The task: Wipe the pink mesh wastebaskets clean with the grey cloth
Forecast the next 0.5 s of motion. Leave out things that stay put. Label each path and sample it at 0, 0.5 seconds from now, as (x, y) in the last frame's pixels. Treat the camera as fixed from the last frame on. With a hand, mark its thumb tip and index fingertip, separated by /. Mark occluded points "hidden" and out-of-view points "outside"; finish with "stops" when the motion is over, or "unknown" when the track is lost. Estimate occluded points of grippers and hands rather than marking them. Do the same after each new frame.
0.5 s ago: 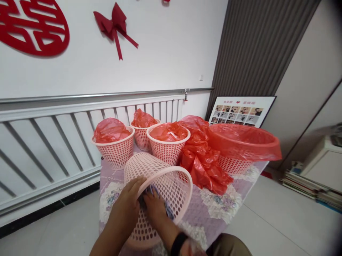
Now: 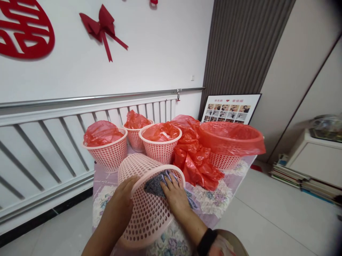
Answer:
grey cloth: (162, 186) (144, 199)
right hand: (167, 192)/(158, 184) (149, 206)/(142, 198)

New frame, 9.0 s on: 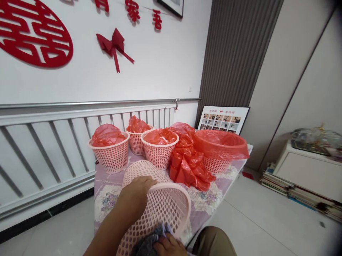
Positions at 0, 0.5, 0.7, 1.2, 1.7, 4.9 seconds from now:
pink mesh wastebasket: (152, 208) (150, 207) (149, 207) (147, 205) (150, 204) (139, 189)
grey cloth: (152, 240) (190, 195) (148, 179) (142, 183) (174, 184) (150, 171)
right hand: (158, 251)/(153, 246) (189, 206)/(191, 185) (150, 204)/(149, 179) (149, 193)/(146, 174) (179, 194)/(177, 179) (158, 177)/(156, 166)

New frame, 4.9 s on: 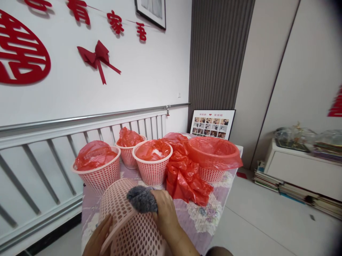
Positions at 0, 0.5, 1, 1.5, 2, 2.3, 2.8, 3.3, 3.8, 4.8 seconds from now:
pink mesh wastebasket: (131, 220) (129, 224) (138, 225) (135, 225) (133, 225) (132, 224) (130, 227) (139, 226) (134, 226) hidden
grey cloth: (143, 199) (167, 209) (140, 192) (127, 210) (135, 204) (155, 196) (169, 214) (138, 202) (149, 203) (152, 201)
left hand: (106, 235)/(114, 218) (101, 241)/(105, 220) (107, 250)/(106, 227) (112, 237)/(122, 220) (110, 239)/(120, 219) (109, 241)/(117, 219) (103, 243)/(110, 223) (111, 247)/(110, 222) (109, 241)/(116, 219) unknown
right hand: (152, 205)/(149, 192) (166, 213)/(167, 202) (150, 195)/(146, 188) (140, 204)/(136, 198) (149, 203)/(145, 193) (159, 202)/(158, 190) (166, 215)/(169, 205) (151, 203)/(145, 195) (157, 210)/(156, 197) (163, 206)/(157, 196)

